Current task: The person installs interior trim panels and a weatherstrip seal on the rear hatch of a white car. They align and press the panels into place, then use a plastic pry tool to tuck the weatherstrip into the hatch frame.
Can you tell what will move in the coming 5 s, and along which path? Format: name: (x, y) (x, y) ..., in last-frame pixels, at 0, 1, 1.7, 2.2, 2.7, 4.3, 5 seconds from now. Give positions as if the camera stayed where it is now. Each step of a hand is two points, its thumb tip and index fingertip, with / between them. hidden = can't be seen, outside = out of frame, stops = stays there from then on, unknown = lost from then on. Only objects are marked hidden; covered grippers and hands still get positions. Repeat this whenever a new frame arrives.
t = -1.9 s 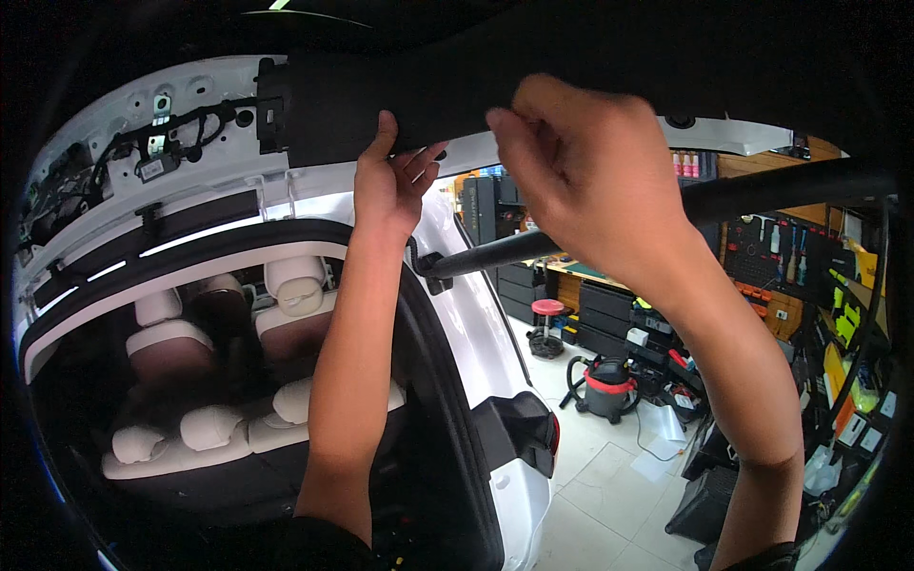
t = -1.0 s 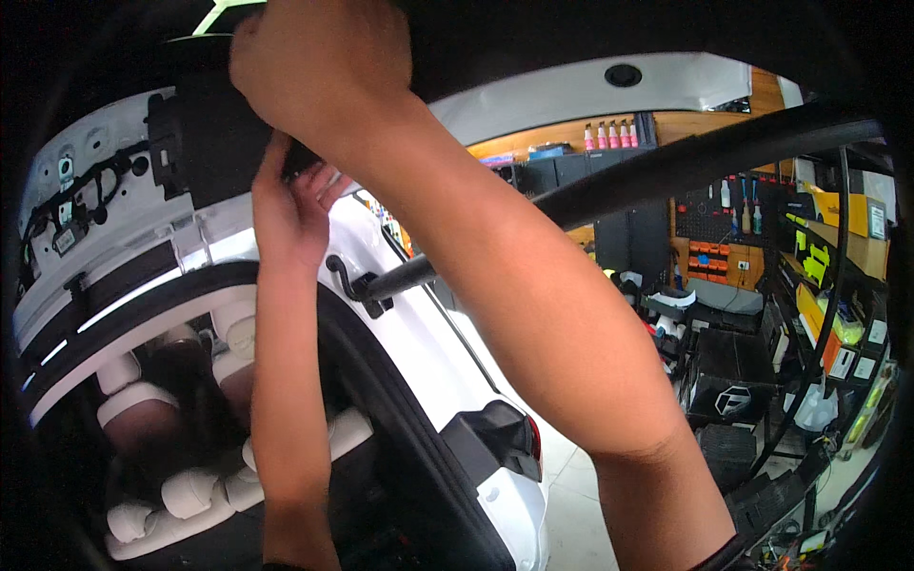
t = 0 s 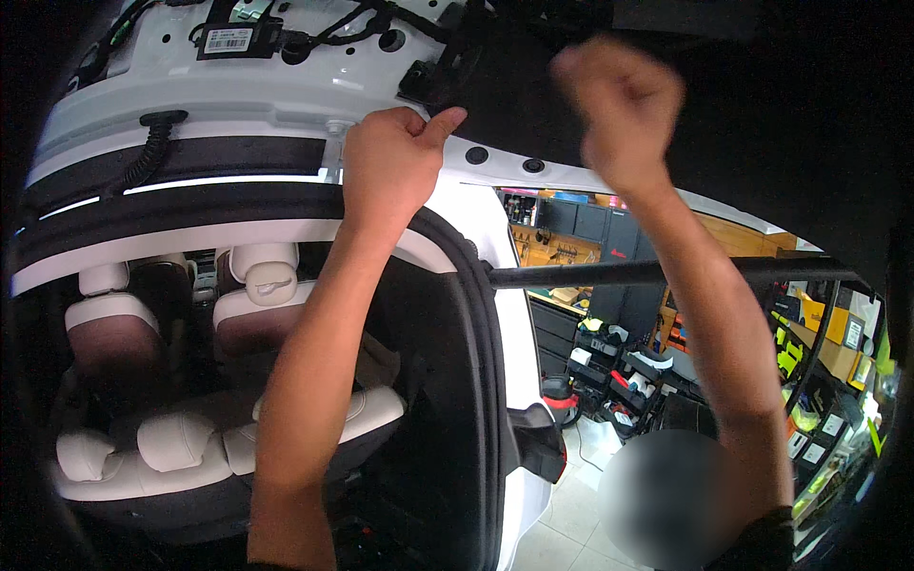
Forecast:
left hand: (457, 118)/(423, 151) outside (395, 27)/(399, 6) (375, 26)/(397, 0) outside outside outside
right hand: (578, 55)/(572, 88) (583, 20)/(563, 55) (575, 21)/(552, 61) outside/(563, 14) (520, 552)/(525, 557) outside outside

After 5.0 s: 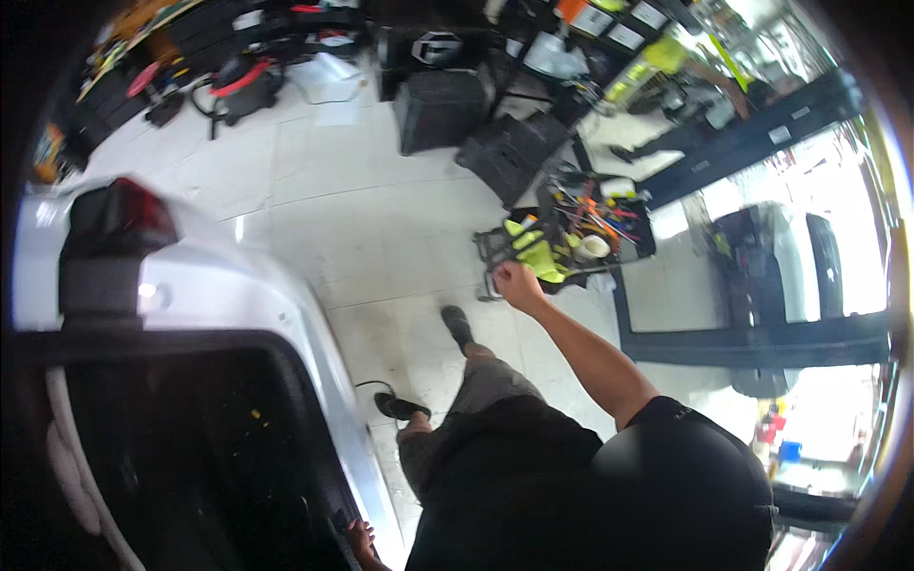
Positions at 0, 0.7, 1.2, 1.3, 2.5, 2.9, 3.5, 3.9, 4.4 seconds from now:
paper cup with yellow-green tape: (593, 247) (591, 235) (585, 241) (584, 243) (625, 175) (614, 182) (607, 192) (614, 211) (599, 244)
small black clips: hidden hidden hidden hidden hidden hidden (621, 191) (622, 238) hidden
left hand: (356, 518)/(356, 516) (413, 330)/(406, 331) (436, 327)/(429, 325) (443, 331)/(432, 331) (610, 186)/(600, 171) (590, 188)/(581, 176) (567, 192)/(576, 195) (584, 207)/(588, 213) (496, 259)/(486, 255)
right hand: (491, 280)/(493, 283) (593, 250)/(590, 249) (583, 263)/(582, 265) (583, 265)/(582, 267) (623, 204)/(614, 199) (596, 208)/(585, 200) (633, 202)/(625, 186) (616, 224)/(610, 233) (603, 247)/(607, 253)

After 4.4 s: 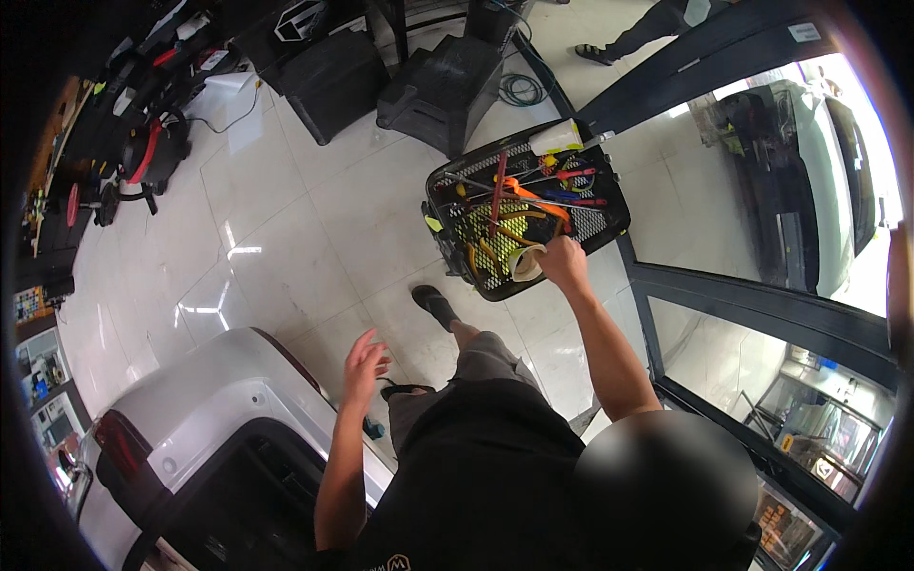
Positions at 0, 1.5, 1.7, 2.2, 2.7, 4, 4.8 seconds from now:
paper cup with yellow-green tape: (527, 263) hidden hidden hidden hidden (461, 436) hidden
small black clips: hidden outside outside outside outside (355, 524) (326, 502)
left hand: (379, 345)/(377, 330) outside outside outside outside (348, 520)/(345, 518) (325, 512)/(298, 492)
right hand: (541, 251)/(552, 254) outside outside outside outside (361, 531)/(357, 524) (343, 512)/(326, 504)

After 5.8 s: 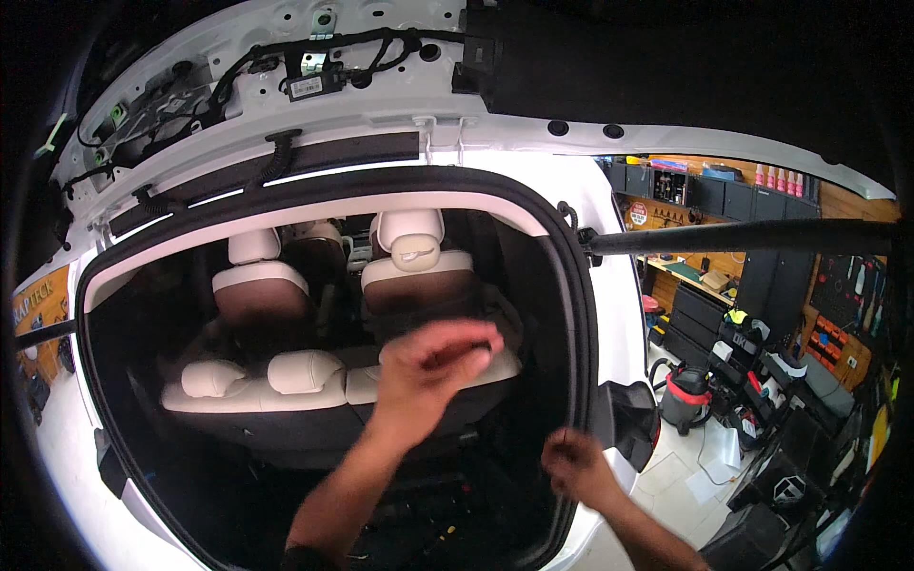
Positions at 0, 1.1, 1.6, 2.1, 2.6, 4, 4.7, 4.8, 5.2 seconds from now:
small black clips: (484, 345) (447, 74) (456, 94) (466, 118) (478, 146) hidden hidden hidden hidden
left hand: (482, 360)/(487, 333) (445, 81)/(439, 73) (453, 72)/(428, 71) (451, 83)/(429, 75) (466, 147)/(483, 129) (449, 77)/(432, 73) (460, 197)/(455, 189) (472, 336)/(474, 312) (451, 541)/(450, 535)
right hand: (546, 459)/(545, 456) (504, 84)/(500, 48) (502, 83)/(499, 54) (520, 74)/(523, 69) (481, 143)/(484, 137) (555, 69)/(530, 78) (495, 277)/(468, 261) (480, 351)/(460, 343) (450, 533)/(448, 536)

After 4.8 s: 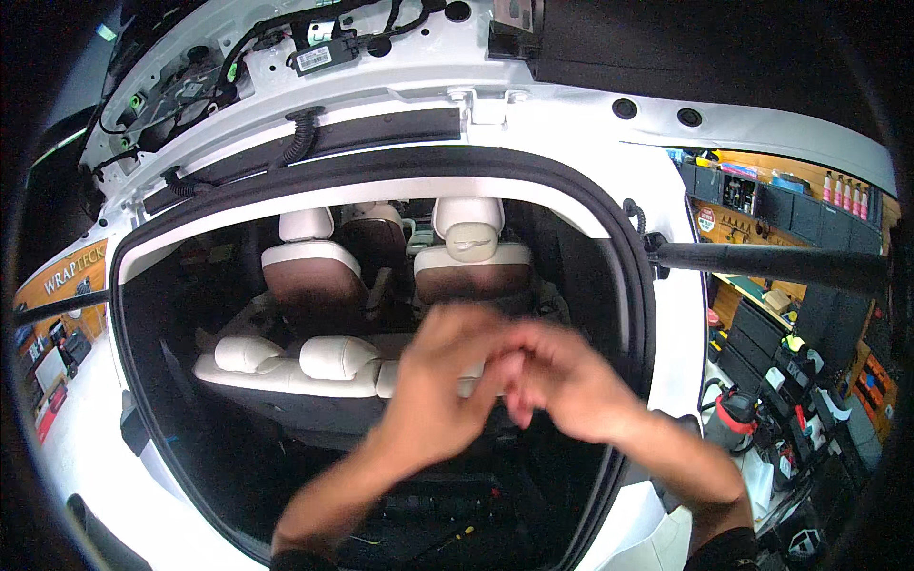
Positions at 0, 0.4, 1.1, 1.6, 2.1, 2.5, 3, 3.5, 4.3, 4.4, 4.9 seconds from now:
small black clips: hidden hidden outside outside outside (122, 497) (109, 447) hidden hidden hidden hidden
left hand: (504, 357)/(510, 329) (450, 561)/(451, 555) outside outside outside (123, 505)/(119, 495) (113, 457)/(108, 446) (109, 414)/(107, 413) (114, 413)/(114, 414) stops
right hand: (512, 375)/(490, 362) (452, 551)/(450, 553) outside outside outside (122, 489)/(124, 495) (108, 445)/(109, 443) (108, 355)/(110, 351) (108, 185)/(112, 179) (108, 185)/(113, 180) (109, 183)/(107, 190)

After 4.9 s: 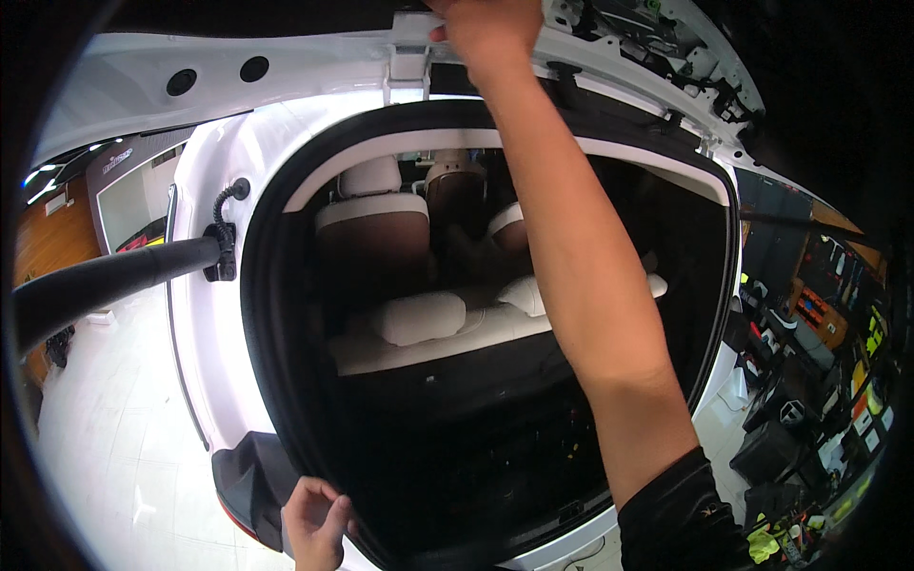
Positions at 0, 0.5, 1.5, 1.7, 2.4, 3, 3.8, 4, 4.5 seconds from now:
left hand: (344, 495)/(332, 497) (341, 395)/(344, 395) (333, 3)/outside (349, 8)/outside (324, 7)/outside (494, 316)/(502, 290) (609, 568)/(607, 564) (633, 539)/(632, 535) (670, 484)/(665, 484)
right hand: outside/(457, 4) (376, 340)/(366, 317) outside/(433, 3) outside outside (513, 444)/(518, 431) outside outside (740, 564)/(740, 568)

